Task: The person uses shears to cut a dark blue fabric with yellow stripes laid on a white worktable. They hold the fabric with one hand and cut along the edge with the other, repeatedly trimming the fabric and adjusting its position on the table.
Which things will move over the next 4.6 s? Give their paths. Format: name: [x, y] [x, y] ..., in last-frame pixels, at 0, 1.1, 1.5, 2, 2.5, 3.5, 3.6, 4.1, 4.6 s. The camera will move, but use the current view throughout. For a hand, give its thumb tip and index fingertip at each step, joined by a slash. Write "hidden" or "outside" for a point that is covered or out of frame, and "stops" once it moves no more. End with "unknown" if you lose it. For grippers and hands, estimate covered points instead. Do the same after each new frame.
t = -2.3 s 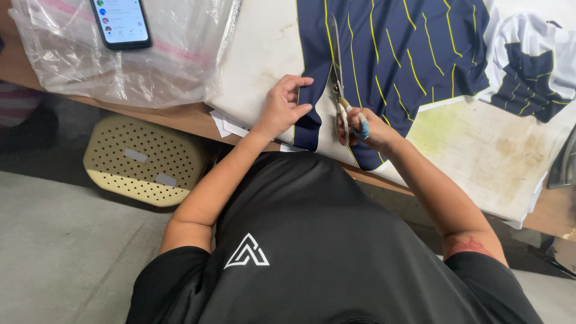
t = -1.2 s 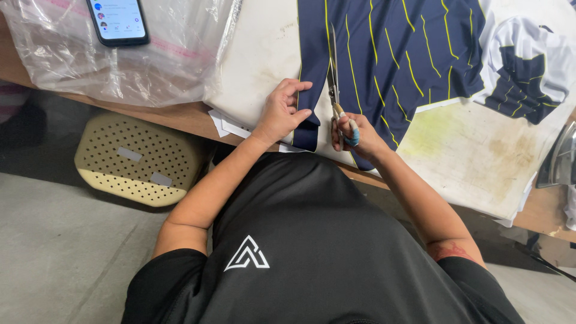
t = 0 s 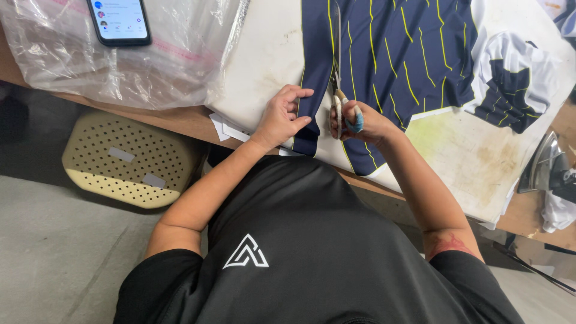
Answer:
metal shears with wrapped handles: [336, 76] [351, 94] [364, 109] [363, 117] [372, 118] [377, 123] [377, 121] [379, 112] [376, 99]
large navy fabric with yellow stripes: [385, 61] [399, 78] [407, 94] [408, 102] [414, 108] [417, 110] [417, 108] [417, 106] [415, 103]
left hand: [310, 120]/[314, 94] [330, 132]/[335, 108] [342, 142]/[346, 119] [343, 149]/[347, 126] [350, 153]/[355, 131] [357, 153]/[362, 132] [357, 152]/[362, 131] [352, 151]/[358, 130] [349, 151]/[354, 130]
right hand: [347, 100]/[330, 117] [361, 114]/[347, 130] [375, 130]/[357, 143] [371, 135]/[358, 149] [379, 136]/[367, 150] [381, 138]/[378, 155] [381, 137]/[378, 155] [388, 126]/[375, 143] [385, 113]/[371, 131]

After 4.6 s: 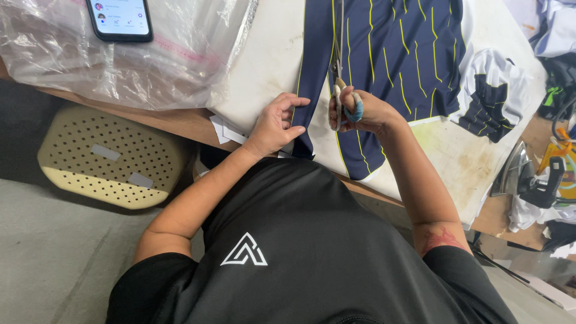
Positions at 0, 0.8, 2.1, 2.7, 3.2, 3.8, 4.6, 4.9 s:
metal shears with wrapped handles: [337, 66] [333, 67] [411, 161] [346, 130] [336, 97] [330, 88] [336, 103] [336, 105]
large navy fabric with yellow stripes: [383, 69] [380, 66] [393, 90] [392, 94] [387, 91] [380, 90] [382, 101] [383, 102]
left hand: [303, 131]/[310, 104] [299, 131]/[305, 102] [347, 158]/[370, 142] [308, 149]/[309, 148] [309, 160]/[310, 158] [299, 163]/[304, 164] [311, 172]/[313, 172] [312, 172]/[315, 173]
right hand: [346, 82]/[333, 108] [337, 85]/[329, 112] [405, 201]/[382, 181] [365, 146]/[348, 162] [354, 113]/[334, 131] [348, 105]/[328, 125] [344, 117]/[334, 135] [343, 121]/[334, 135]

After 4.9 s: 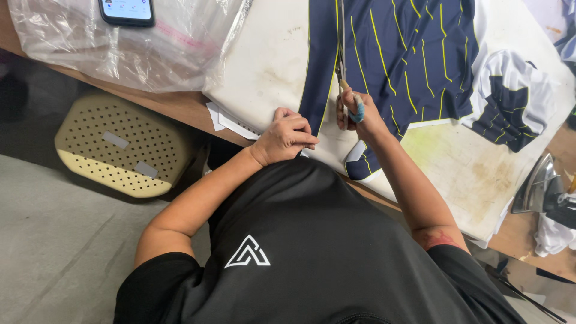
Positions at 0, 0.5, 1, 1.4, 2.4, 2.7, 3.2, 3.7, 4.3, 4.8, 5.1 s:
metal shears with wrapped handles: [341, 68] [343, 71] [350, 81] [360, 126] [365, 134] [364, 112] [353, 90] [354, 88] [355, 90] stops
large navy fabric with yellow stripes: [394, 63] [394, 64] [397, 71] [399, 69] [404, 80] [405, 84] stops
left hand: [311, 146]/[314, 146] [314, 148]/[317, 148] [318, 150]/[322, 151] [308, 135]/[312, 134] [319, 129]/[318, 116] [330, 136]/[331, 124] [326, 141]/[327, 128] [324, 142]/[325, 129] [325, 145]/[324, 130] stops
right hand: [347, 85]/[338, 107] [346, 91]/[343, 110] [352, 96]/[354, 120] [374, 155]/[363, 161] [386, 154]/[366, 163] [385, 131]/[367, 145] [370, 103]/[351, 121] [369, 101]/[353, 120] [374, 102]/[352, 122] [367, 109]/[355, 124] [360, 110]/[356, 124]

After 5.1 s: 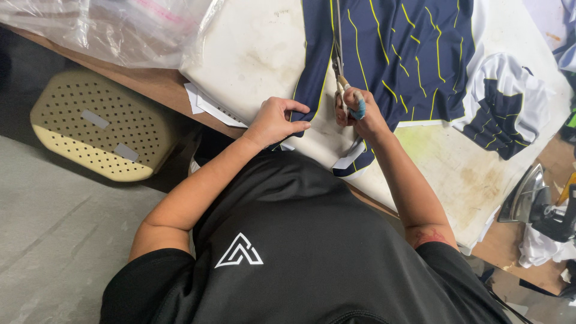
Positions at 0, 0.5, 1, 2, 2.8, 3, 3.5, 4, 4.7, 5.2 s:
metal shears with wrapped handles: [338, 67] [345, 78] [346, 85] [373, 135] [357, 151] [349, 145] [336, 97] [328, 92] [331, 99] [335, 106]
large navy fabric with yellow stripes: [392, 60] [396, 71] [396, 76] [399, 77] [395, 63] [395, 65] [390, 61] [389, 62] [389, 65] [391, 72]
left hand: [308, 126]/[308, 111] [313, 124]/[313, 116] [312, 130]/[313, 121] [286, 80]/[299, 70] [303, 101]/[299, 89] [302, 129]/[307, 108] [299, 131]/[303, 114] [299, 132]/[305, 115] [298, 140]/[304, 119] [300, 142]/[305, 122]
right hand: [343, 85]/[339, 103] [354, 94]/[347, 114] [354, 104]/[346, 119] [361, 169]/[363, 155] [356, 190]/[346, 176] [367, 167]/[352, 179] [355, 117]/[339, 131] [346, 115]/[332, 127] [342, 123]/[334, 130] [340, 126]/[341, 137]

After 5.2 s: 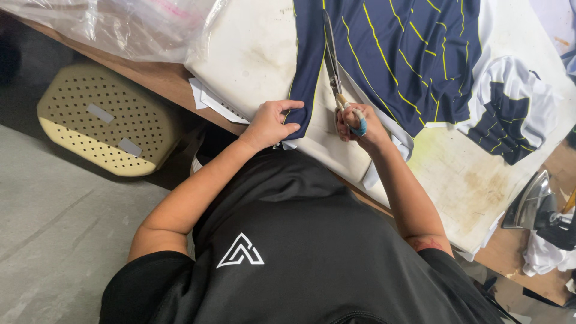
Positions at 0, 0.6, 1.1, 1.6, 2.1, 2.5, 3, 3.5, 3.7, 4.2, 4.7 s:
metal shears with wrapped handles: [336, 86] [330, 87] [326, 60] [327, 58] [324, 60] [322, 64] [323, 67] [322, 71] [323, 73] [347, 129] [406, 176]
large navy fabric with yellow stripes: [396, 50] [393, 49] [390, 40] [390, 40] [388, 41] [386, 42] [388, 43] [389, 46] [389, 47] [394, 54] [399, 64]
left hand: [298, 125]/[304, 105] [292, 129]/[300, 108] [286, 129]/[296, 105] [282, 130]/[293, 108] [282, 130]/[292, 107] [282, 130]/[292, 105] [281, 133]/[289, 107] [280, 137]/[287, 113] [282, 137]/[288, 113] [264, 122]/[272, 96] [356, 160]/[384, 133]
right hand: [340, 106]/[341, 120] [336, 106]/[333, 123] [344, 86]/[322, 99] [347, 84]/[326, 98] [348, 84]/[322, 100] [340, 84]/[318, 103] [333, 84]/[321, 105] [331, 85]/[325, 108] [331, 90]/[329, 113] [361, 164]/[355, 165] [387, 219]/[377, 194]

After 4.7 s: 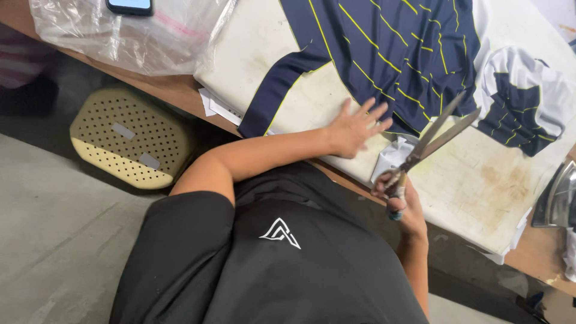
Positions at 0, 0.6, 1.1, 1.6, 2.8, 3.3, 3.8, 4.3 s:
metal shears with wrapped handles: [413, 158] [379, 75] [393, 63] [343, 122] [343, 124] [342, 123] [351, 116] [350, 116]
large navy fabric with yellow stripes: [396, 50] [392, 25] [391, 13] [392, 23] [381, 16] [378, 17] [373, 10] [368, 0]
left hand: [361, 151]/[388, 121] [306, 81]/[294, 53] outside [319, 65]/[312, 43] [311, 69]/[308, 47] [300, 57]/[297, 27] [297, 64]/[298, 29] [301, 69]/[302, 33]
right hand: [395, 204]/[384, 182] [370, 111]/[368, 103] [388, 99]/[369, 94] [362, 152]/[343, 155] [377, 136]/[347, 155] [371, 147]/[348, 154] [389, 122]/[354, 147] [388, 123]/[355, 148]

